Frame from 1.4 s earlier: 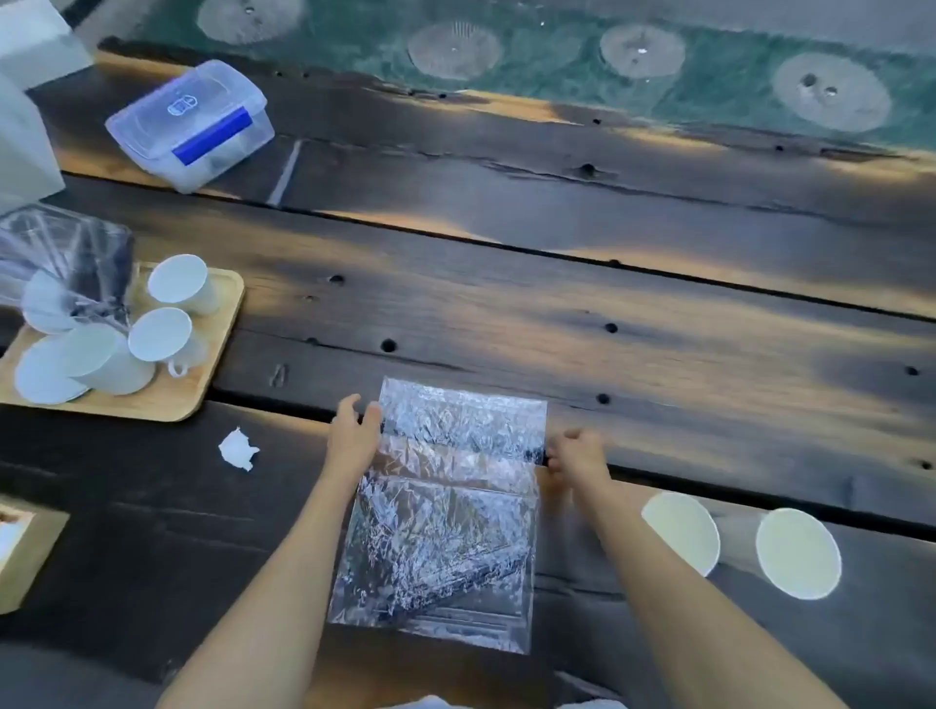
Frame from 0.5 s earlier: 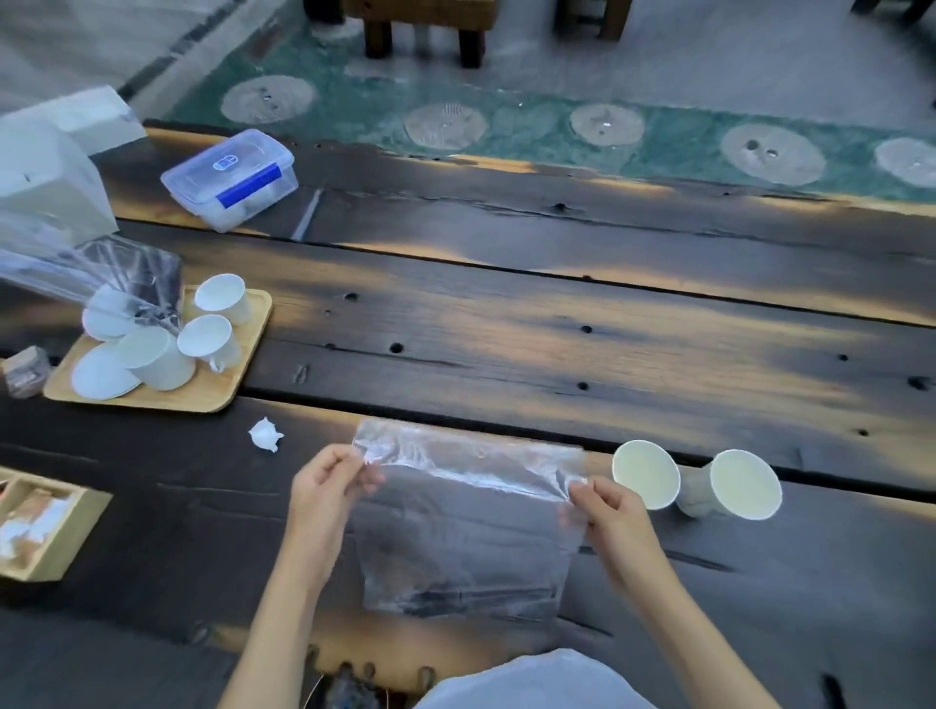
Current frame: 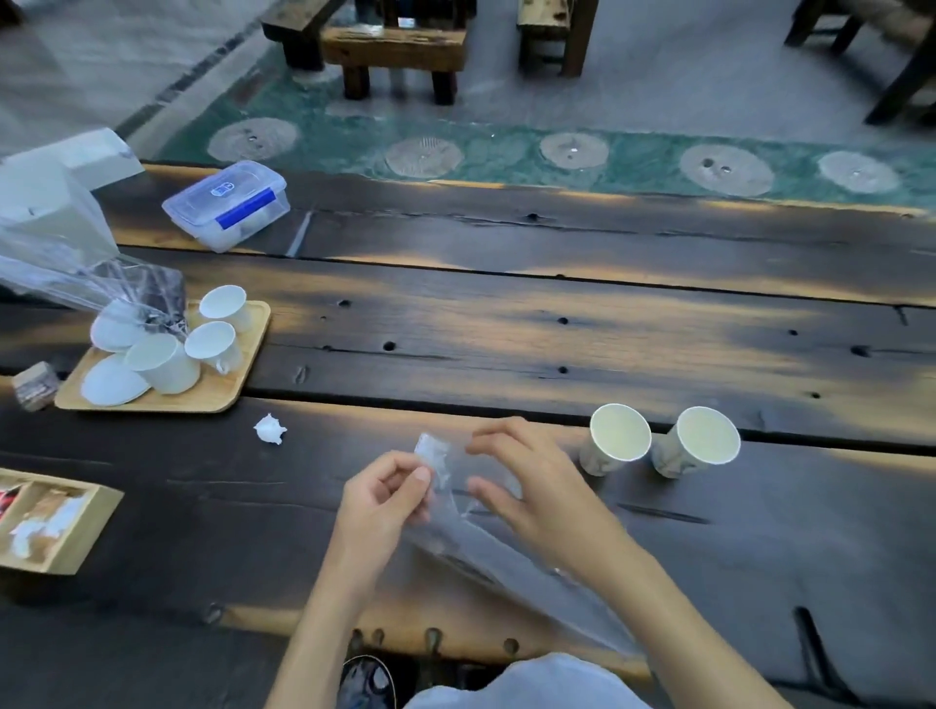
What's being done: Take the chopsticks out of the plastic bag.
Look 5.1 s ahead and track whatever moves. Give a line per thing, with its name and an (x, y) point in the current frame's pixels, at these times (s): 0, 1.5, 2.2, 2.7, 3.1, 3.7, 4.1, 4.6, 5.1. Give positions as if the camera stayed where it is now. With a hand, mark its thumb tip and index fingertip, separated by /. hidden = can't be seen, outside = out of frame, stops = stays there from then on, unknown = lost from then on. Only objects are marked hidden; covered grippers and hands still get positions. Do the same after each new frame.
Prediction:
clear plastic bag: (490, 548) (537, 543) (552, 486) (516, 480) (512, 481) (515, 473) (517, 489) (539, 490) (574, 510)
bunch of bare black chopsticks: (475, 572) (513, 592) (440, 503) (381, 488) (393, 488) (380, 476) (389, 492) (408, 490) (419, 493)
bunch of plastic-wrapped chopsticks: hidden hidden hidden (395, 486) (408, 487) (399, 475) (411, 482) (430, 483) (440, 488)
left hand: (426, 472)/(435, 482) (445, 451)/(450, 460) (444, 508)/(473, 501) (396, 512)/(398, 488) (413, 516)/(404, 480) (407, 510)/(403, 479) (424, 513)/(410, 471) (432, 495)/(431, 461) (435, 498)/(439, 469)
right hand: (471, 479)/(469, 449) (560, 516)/(556, 465) (632, 405)/(619, 411) (696, 427)/(679, 408) (660, 445)/(653, 423) (702, 443)/(683, 414) (708, 454)/(677, 447) (711, 452)/(710, 464) (733, 471)/(745, 500)

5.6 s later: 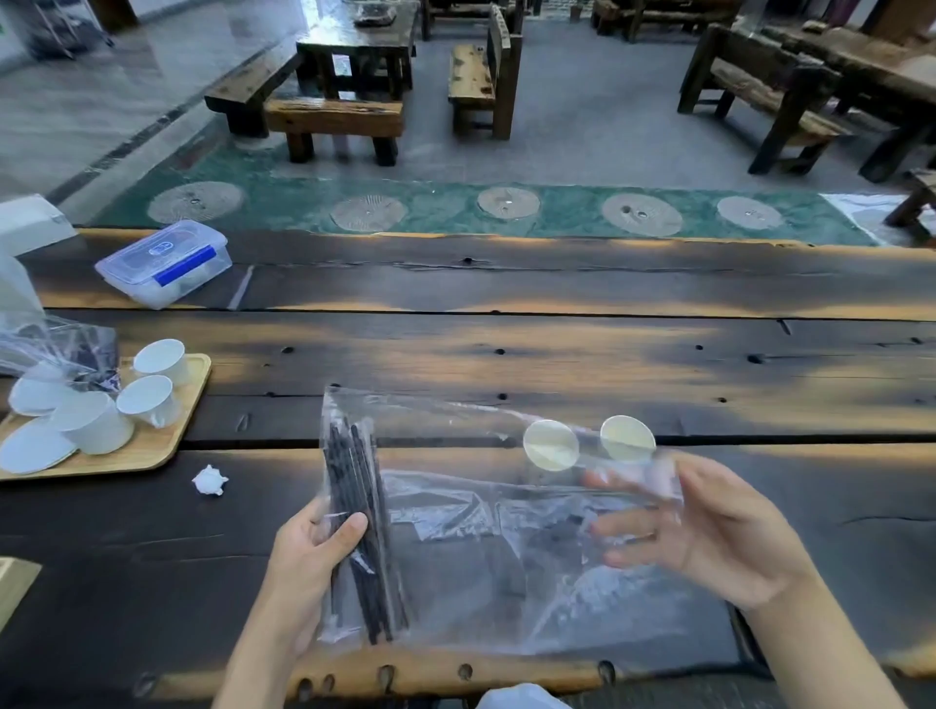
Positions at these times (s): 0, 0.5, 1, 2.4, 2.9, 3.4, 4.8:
clear plastic bag: (505, 526) (533, 557) (560, 587) (565, 574) (543, 553) (551, 529) (531, 488)
bunch of bare black chopsticks: (358, 529) (386, 538) (415, 546) (486, 540) (492, 516) (498, 490) (534, 456)
bunch of plastic-wrapped chopsticks: (380, 523) (406, 539) (433, 555) (490, 543) (496, 518) (502, 493) (540, 458)

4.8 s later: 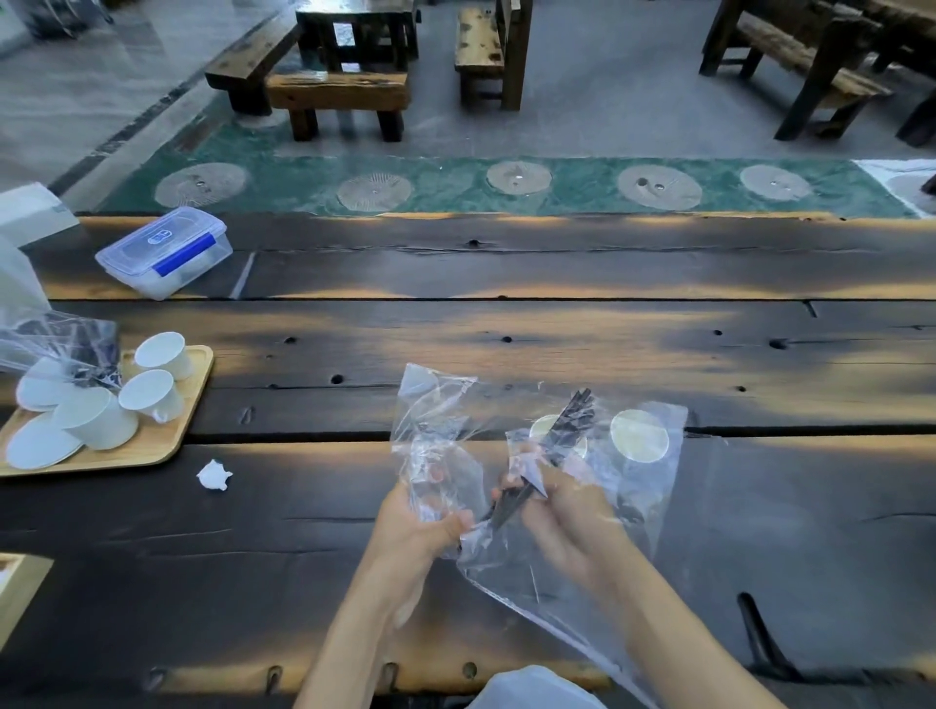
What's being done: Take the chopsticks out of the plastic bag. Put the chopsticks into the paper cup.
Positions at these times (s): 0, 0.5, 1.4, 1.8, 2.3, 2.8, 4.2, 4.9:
clear plastic bag: (534, 497) (531, 495) (395, 448) (287, 511) (296, 529) stops
bunch of bare black chopsticks: (538, 462) (538, 457) (504, 433) (492, 439) (480, 491) (491, 510) (483, 505) (461, 491)
bunch of plastic-wrapped chopsticks: (544, 463) (543, 459) (513, 431) (500, 431) (480, 488) (484, 517) stops
left hand: (483, 520)/(457, 472) (490, 512)/(457, 488) (356, 491)/(343, 478) (300, 548)/(292, 545) (335, 564)/(344, 568) (414, 576)/(421, 574) (426, 520)/(436, 516) (462, 496)/(475, 502)
right hand: (525, 468)/(516, 466) (520, 423)/(520, 435) (494, 400)/(493, 409) (479, 410)/(479, 413) (467, 483)/(466, 473) (480, 500)/(482, 491) (482, 503)/(494, 507) (468, 506)/(461, 511)

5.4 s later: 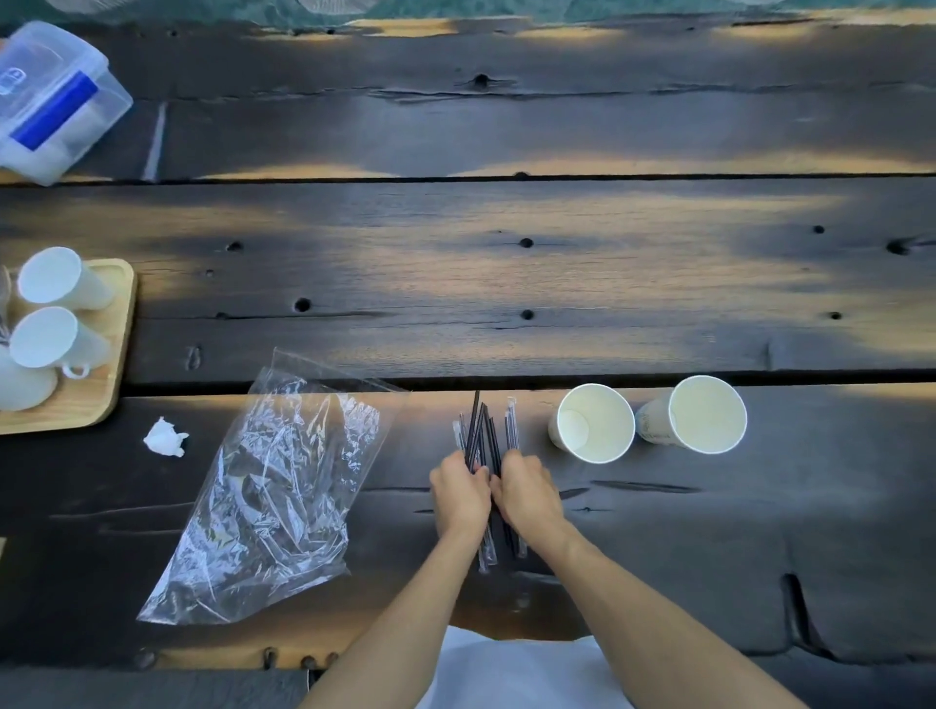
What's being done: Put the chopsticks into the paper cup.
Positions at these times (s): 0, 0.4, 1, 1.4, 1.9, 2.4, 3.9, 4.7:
bunch of bare black chopsticks: (483, 465) (489, 459) (462, 497) (489, 513) (539, 482) (683, 418) (607, 416) (607, 416)
bunch of plastic-wrapped chopsticks: (493, 490) (493, 490) (493, 490) (493, 490) (493, 490) (493, 490) (487, 500) (489, 511)
left hand: (477, 467)/(480, 476) (480, 459)/(478, 471) (468, 483)/(487, 486) (506, 495)/(516, 517) (523, 497)/(537, 543) (468, 479)/(479, 488) (484, 487)/(502, 488) (490, 491)/(509, 507)
right hand: (498, 470)/(511, 469) (503, 476)/(514, 482) (469, 502)/(488, 507) (491, 479)/(466, 471) (539, 475)/(535, 466) (690, 411)/(686, 406) (491, 492)/(492, 488) (495, 483)/(480, 487)

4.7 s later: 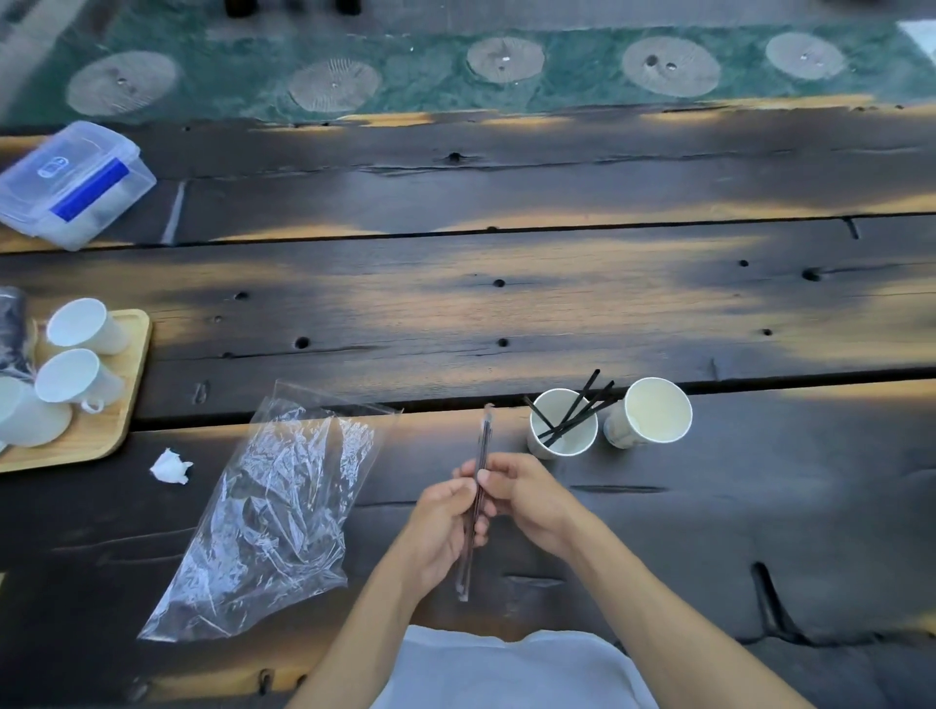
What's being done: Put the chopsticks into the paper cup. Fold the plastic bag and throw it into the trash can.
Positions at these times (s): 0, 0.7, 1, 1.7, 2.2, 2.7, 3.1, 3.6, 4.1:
clear plastic bag: (272, 520) (272, 520) (272, 520) (272, 520) (272, 520) (271, 521) (329, 496) (387, 465) (368, 466)
bunch of plastic-wrapped chopsticks: (474, 503) (637, 465) (797, 403) (694, 397) (681, 402) stops
left hand: (474, 484)/(491, 496) (511, 505)/(511, 505) (492, 519)/(486, 488) (483, 535)/(475, 475) (469, 523)/(454, 479) (312, 593)/(331, 593) (379, 579)/(388, 576) (379, 600)/(407, 600) (417, 585)/(431, 582)
right hand: (478, 475)/(465, 481) (639, 459)/(638, 448) (778, 402)/(787, 389) (699, 391)/(690, 380) (758, 424)/(752, 418) (459, 520)/(451, 522) (407, 489)/(406, 505) (463, 442)/(461, 444) (453, 455)/(444, 457)

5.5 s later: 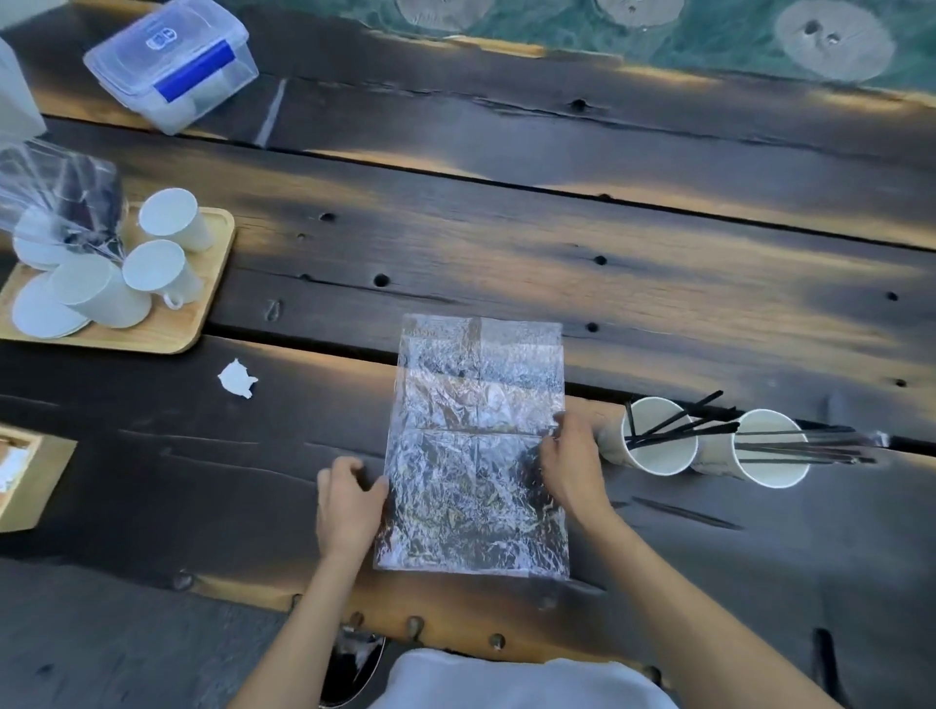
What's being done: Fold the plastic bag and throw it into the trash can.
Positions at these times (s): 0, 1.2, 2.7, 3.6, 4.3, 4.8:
clear plastic bag: (475, 446) (456, 479) (448, 500) (453, 499) stops
left hand: (384, 475)/(364, 466) (351, 429)/(358, 421) (387, 540)/(400, 523) (396, 475)/(403, 460) (383, 437)/(394, 432) (433, 501)/(448, 460)
right hand: (549, 440)/(552, 423) (564, 431)/(557, 432) (487, 544)/(478, 542) (517, 465)/(508, 461) (549, 441)/(540, 431) (522, 435)/(529, 421)

